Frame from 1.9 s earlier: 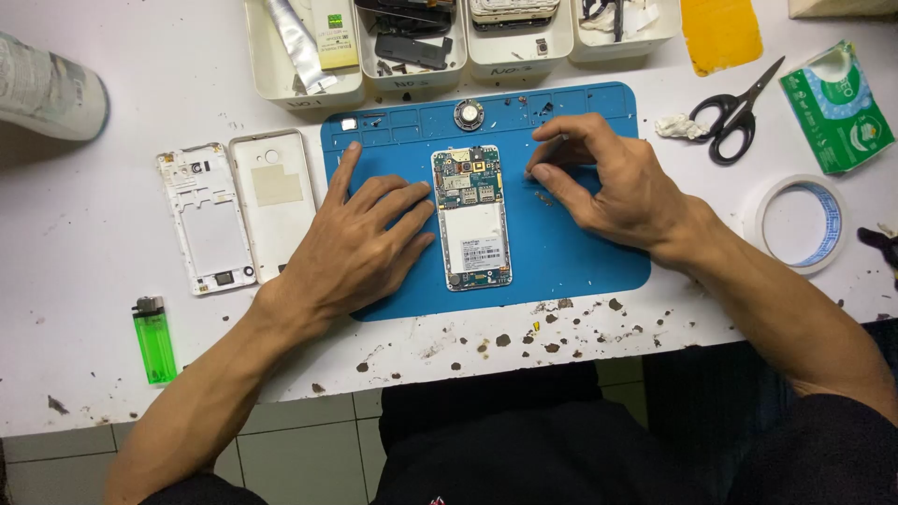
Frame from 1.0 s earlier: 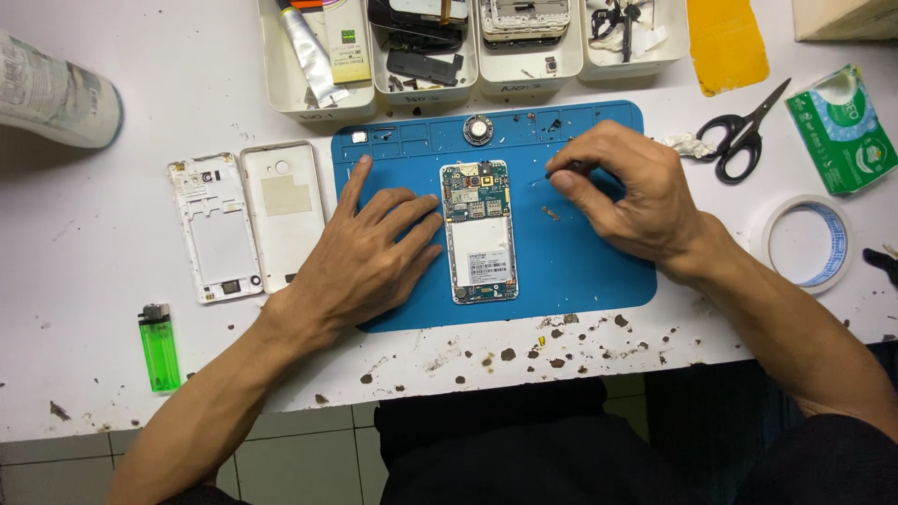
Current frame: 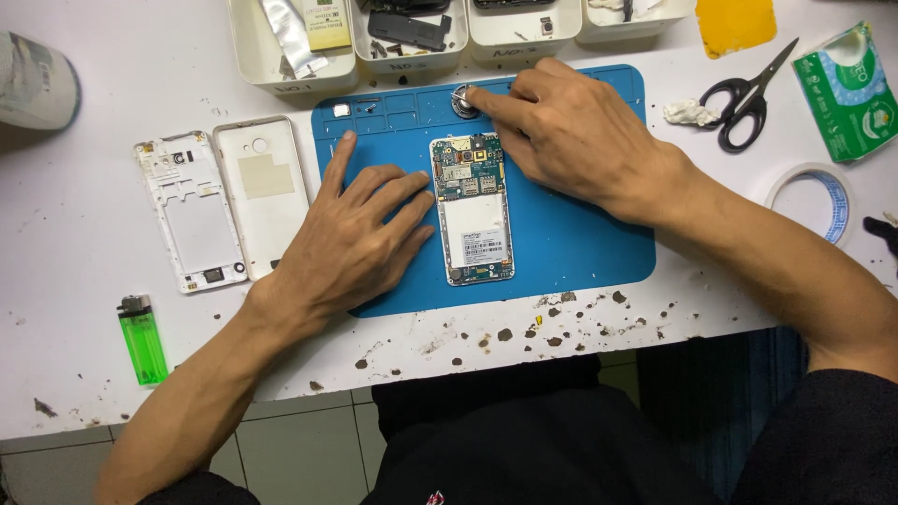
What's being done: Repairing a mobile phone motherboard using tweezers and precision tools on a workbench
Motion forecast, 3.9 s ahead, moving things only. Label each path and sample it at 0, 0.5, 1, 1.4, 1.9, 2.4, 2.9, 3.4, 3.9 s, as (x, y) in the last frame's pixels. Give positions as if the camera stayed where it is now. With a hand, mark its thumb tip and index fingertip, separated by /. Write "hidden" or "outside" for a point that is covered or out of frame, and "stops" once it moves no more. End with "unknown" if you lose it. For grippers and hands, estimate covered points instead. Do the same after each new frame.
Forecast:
small black precision screwdriver: (531, 123) (525, 124) (519, 126) (553, 149) (560, 128) (550, 118) (485, 139) (466, 166) (469, 165)
left hand: (433, 230)/(432, 199) (434, 230)/(432, 199) (434, 231)/(432, 198) (434, 230)/(427, 201) (431, 234)/(443, 206) (431, 238)/(442, 214) (429, 235)/(437, 217) (429, 236)/(445, 214) (428, 235)/(446, 216)
right hand: (496, 126)/(471, 89) (508, 132)/(472, 89) (528, 139)/(488, 81) (540, 170)/(529, 151) (535, 133)/(526, 127) (550, 103)/(536, 100) (473, 131)/(467, 117) (451, 167)/(450, 166) (445, 172)/(448, 169)

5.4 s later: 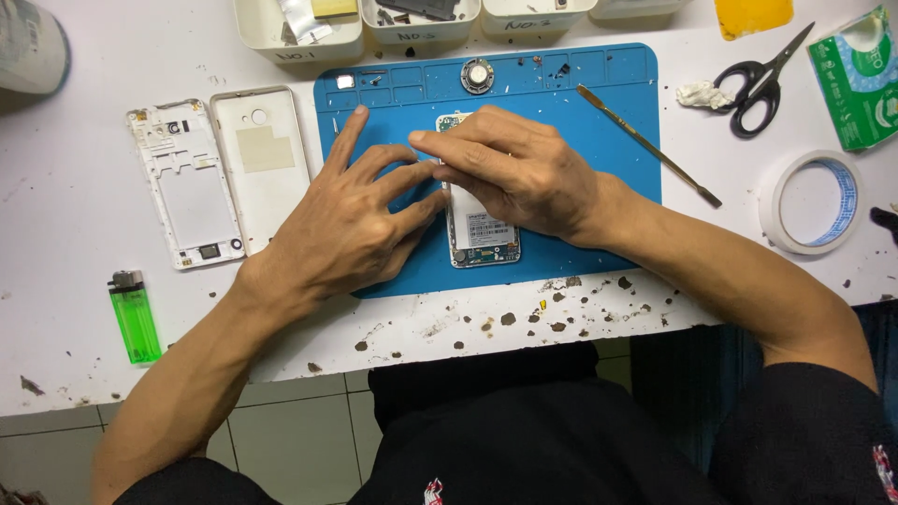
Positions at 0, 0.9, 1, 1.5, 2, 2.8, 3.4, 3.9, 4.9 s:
right hand: (437, 168)/(419, 138) (439, 176)/(424, 147) (438, 179)/(428, 158) (445, 162)/(432, 147) stops

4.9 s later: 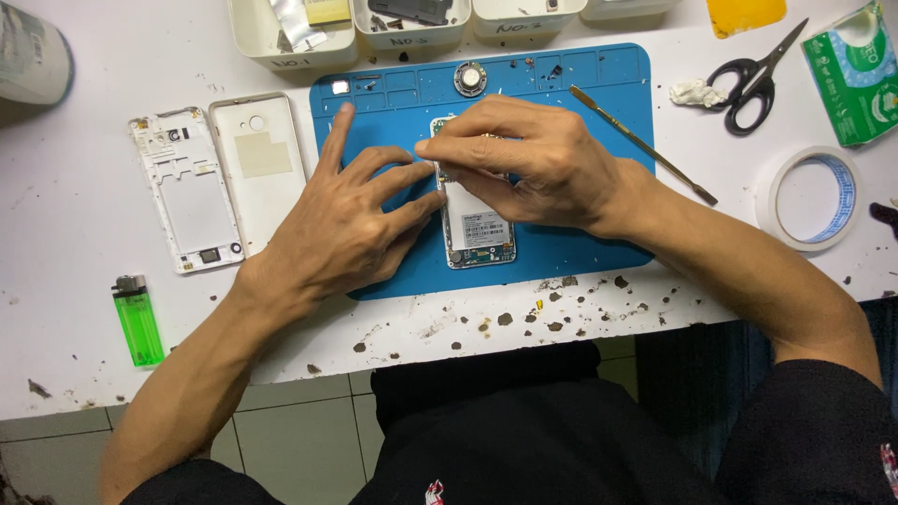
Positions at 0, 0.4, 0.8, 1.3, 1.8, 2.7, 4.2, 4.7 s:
left hand: (426, 216)/(442, 197) (409, 191)/(439, 151) (418, 194)/(442, 158) (418, 190)/(440, 156) (415, 192)/(399, 178) stops
right hand: (442, 160)/(422, 146) (448, 159)/(435, 140) (447, 166)/(446, 153) (442, 170)/(441, 154) (434, 185)/(431, 154) (437, 182)/(428, 149) (445, 164)/(427, 149) (441, 168)/(428, 150)

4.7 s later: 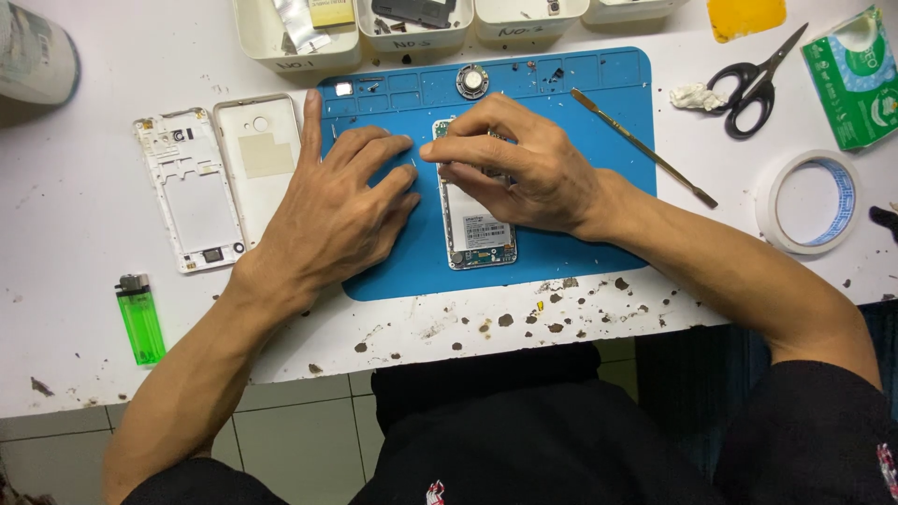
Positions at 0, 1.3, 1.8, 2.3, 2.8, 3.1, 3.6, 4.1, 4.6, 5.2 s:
small black precision screwdriver: hidden (455, 152) (563, 49) (585, 76) (584, 91) (582, 92) (578, 88) (588, 90) (599, 91) (576, 139)
left hand: (415, 195)/(405, 174) (416, 196)/(405, 178) (418, 198)/(409, 178) (417, 198)/(412, 176) (419, 197)/(411, 177) (420, 197)/(410, 177) (419, 197)/(411, 177) (420, 197)/(410, 177) (429, 193)/(420, 154) (467, 183)/(456, 112)
right hand: (443, 170)/(431, 151) (453, 155)/(438, 137) (546, 59)/(552, 37) (573, 89)/(576, 75) (565, 99)/(563, 82) (568, 100)/(557, 81) (572, 95)/(568, 80) (572, 106)/(568, 100) (580, 98)/(585, 86) (570, 145)/(569, 133)

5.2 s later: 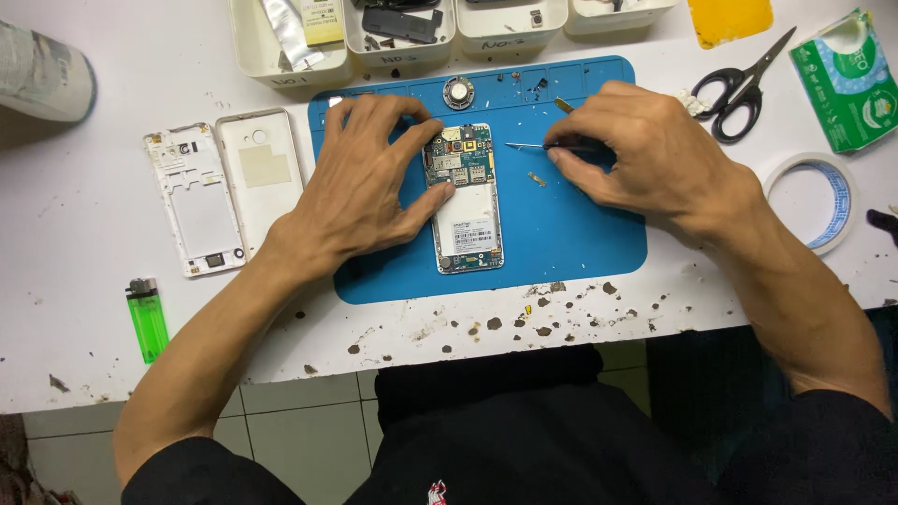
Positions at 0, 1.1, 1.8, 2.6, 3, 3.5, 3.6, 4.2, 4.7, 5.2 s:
small black precision screwdriver: (558, 147) (551, 150) (546, 134) (536, 150) (526, 145) (532, 141) (532, 142) (536, 143) (544, 118) (556, 141)
left hand: (453, 191)/(441, 123) (442, 193)/(428, 121) (442, 188)/(429, 131) (449, 183)/(452, 131) (440, 171)/(454, 128) (437, 191)/(460, 117) (437, 193)/(460, 113) (444, 176)/(457, 122) (443, 172)/(447, 137) (444, 175)/(448, 137)
right hand: (553, 153)/(552, 141) (543, 157)/(536, 144) (513, 162)/(510, 128) (500, 174)/(503, 162) (506, 159)/(495, 160) (512, 153)/(496, 152) (511, 155)/(496, 152) (509, 168)/(491, 146) (542, 125)/(515, 105) (553, 150)/(549, 141)

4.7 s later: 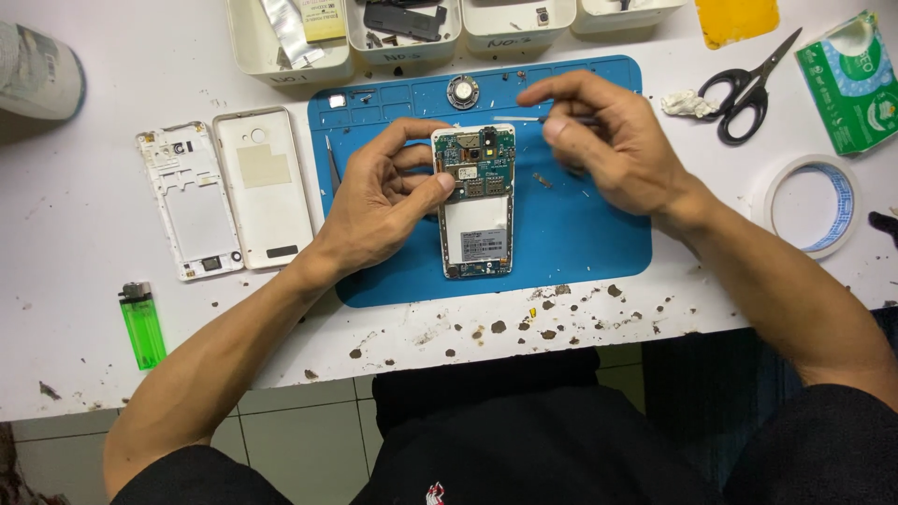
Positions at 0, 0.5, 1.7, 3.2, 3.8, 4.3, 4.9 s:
small black precision screwdriver: (551, 121) (563, 144) (548, 171) stops
long brass-colored metal pry tool: (634, 157) (634, 157) (634, 157) (608, 109) (501, 77) (509, 80) (581, 152)
left hand: (448, 175)/(452, 139) (449, 178)/(453, 139) (449, 176)/(453, 137) (450, 206)/(439, 142) (452, 206)/(440, 145) (450, 206)/(439, 145) (350, 162)/(320, 165)
right hand: (550, 127)/(521, 106) (560, 152)/(555, 143) (606, 171)/(615, 138) (609, 120)/(588, 109) (486, 80)/(488, 74) (498, 94)/(485, 76) (604, 178)/(588, 147)

